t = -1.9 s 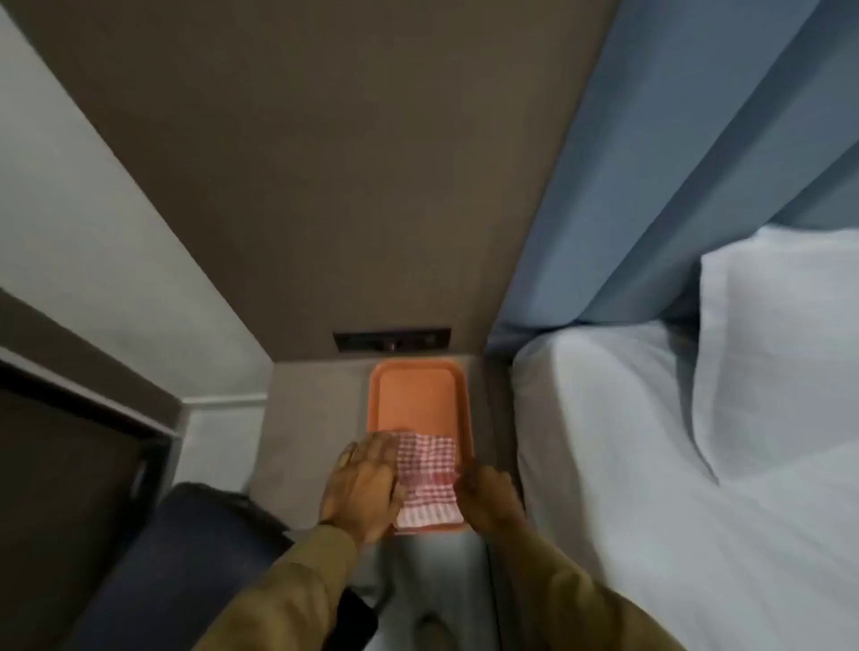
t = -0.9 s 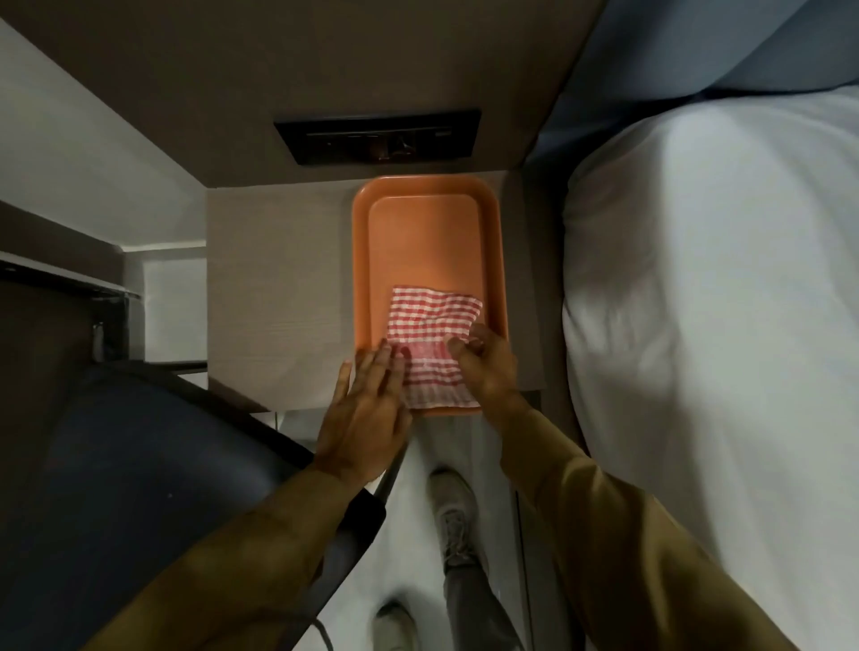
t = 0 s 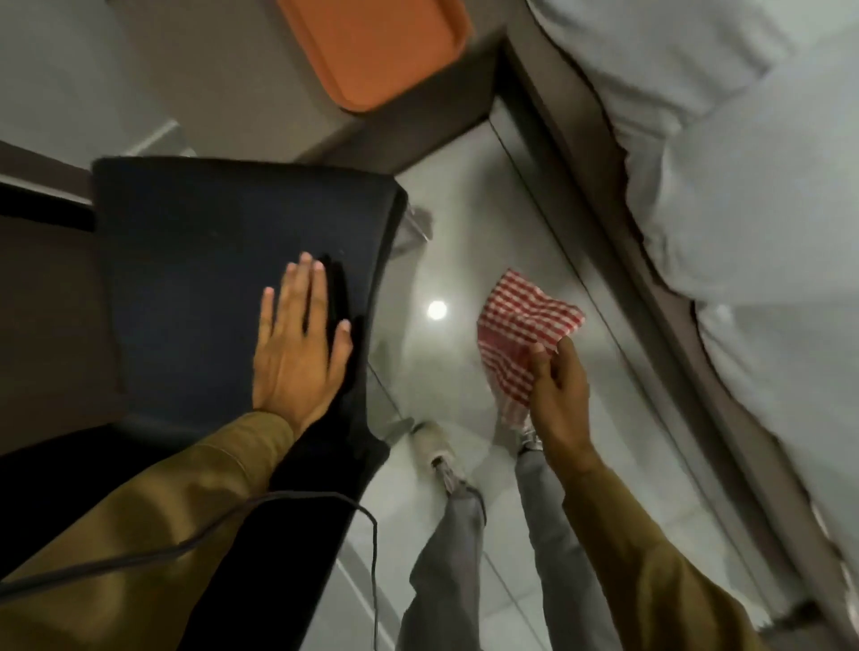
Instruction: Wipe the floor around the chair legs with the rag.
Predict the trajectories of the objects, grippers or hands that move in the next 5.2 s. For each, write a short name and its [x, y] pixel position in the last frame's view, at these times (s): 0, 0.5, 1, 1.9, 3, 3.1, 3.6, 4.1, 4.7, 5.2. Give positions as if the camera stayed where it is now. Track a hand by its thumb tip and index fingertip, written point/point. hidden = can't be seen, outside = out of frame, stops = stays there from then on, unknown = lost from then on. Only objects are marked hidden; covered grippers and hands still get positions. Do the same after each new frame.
red and white checkered rag: [521, 336] [515, 439] [450, 459] [404, 425] [395, 428] [398, 428] [392, 429] [401, 420] [404, 420] [398, 427]
left hand: [341, 320]/[313, 263] [385, 359]/[367, 311] [390, 359]/[363, 310] [391, 358]/[358, 311] [389, 358]/[370, 313] [388, 358]/[370, 313] [389, 358]/[374, 315] [388, 357]/[373, 312] [387, 358]/[378, 316] [390, 359]/[382, 313]
right hand: [540, 344]/[540, 324] [515, 462]/[513, 448] [450, 469]/[445, 458] [403, 439]/[396, 436] [398, 440]/[376, 445] [393, 439]/[378, 440] [395, 443]/[385, 433] [407, 416]/[393, 418] [408, 416]/[402, 406] [402, 439]/[390, 425]

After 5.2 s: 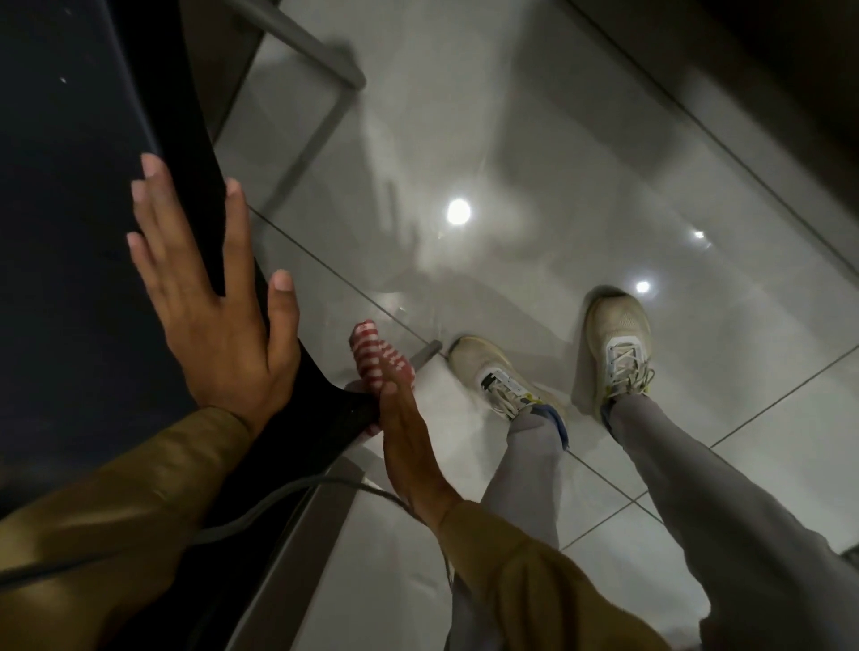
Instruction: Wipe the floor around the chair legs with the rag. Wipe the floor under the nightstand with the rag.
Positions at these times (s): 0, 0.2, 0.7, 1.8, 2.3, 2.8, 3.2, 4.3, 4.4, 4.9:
red and white checkered rag: [376, 364] [400, 351] [382, 360] outside outside outside outside outside outside outside
left hand: [270, 260]/[219, 181] [267, 260]/[218, 183] [276, 261]/[224, 187] outside outside outside outside outside outside outside
right hand: [387, 379]/[376, 363] [407, 342]/[393, 335] [381, 366]/[376, 338] outside outside outside outside outside outside outside

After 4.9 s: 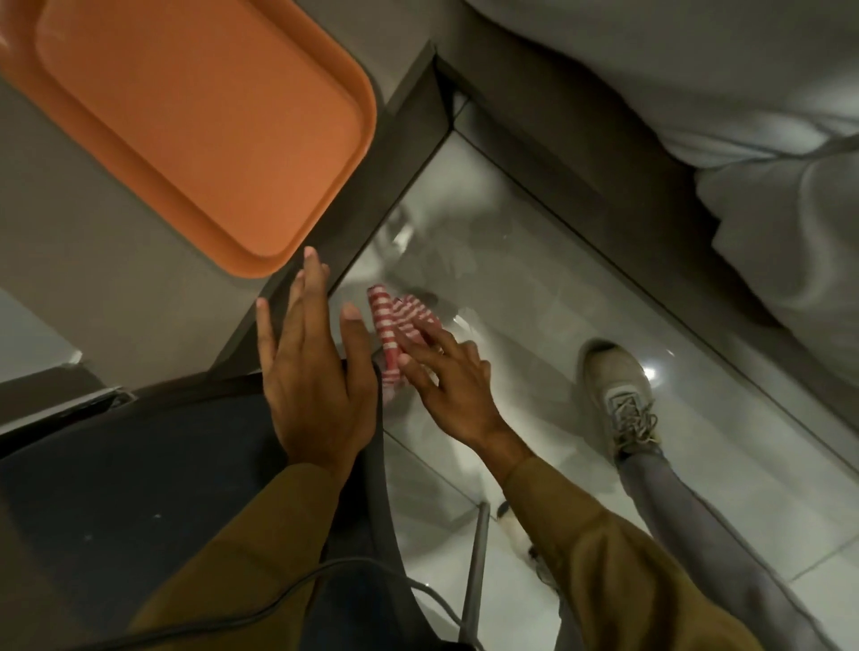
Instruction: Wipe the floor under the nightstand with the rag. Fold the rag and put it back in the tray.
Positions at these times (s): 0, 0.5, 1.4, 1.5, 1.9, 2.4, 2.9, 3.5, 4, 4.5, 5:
red and white checkered rag: [396, 325] [405, 309] [384, 325] [384, 325] [400, 324] [415, 307] [394, 324] [382, 327] [405, 313] [387, 365] [328, 249]
left hand: [343, 306]/[309, 255] [342, 304]/[309, 253] [351, 301]/[297, 249] [347, 301]/[291, 247] [348, 302]/[285, 247] [356, 308]/[288, 250] [361, 302]/[287, 248] [355, 301]/[295, 246] [359, 306]/[300, 253] [330, 306]/[299, 260] [153, 247]/[142, 243]
right hand: [401, 356]/[389, 330] [409, 304]/[406, 304] [385, 372]/[376, 340] [384, 366]/[378, 335] [401, 342]/[388, 328] [418, 305]/[410, 304] [400, 341]/[395, 314] [393, 375]/[377, 359] [412, 315]/[402, 308] [400, 345]/[378, 351] [381, 77]/[316, 182]

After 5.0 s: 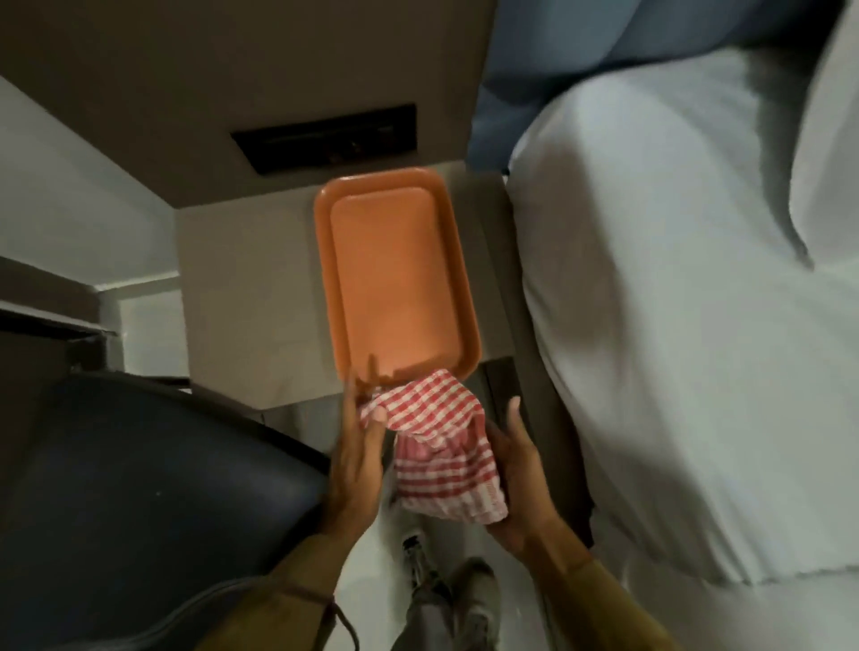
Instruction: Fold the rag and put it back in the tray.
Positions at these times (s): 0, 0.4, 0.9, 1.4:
red and white checkered rag: [440, 444] [412, 379] [401, 317] [401, 322]
left hand: [379, 395]/[350, 367] [392, 378]/[354, 334] [381, 344]/[351, 299] [392, 350]/[369, 309]
right hand: [508, 402]/[448, 406] [450, 357]/[439, 327] [426, 324]/[438, 288] [419, 309]/[431, 313]

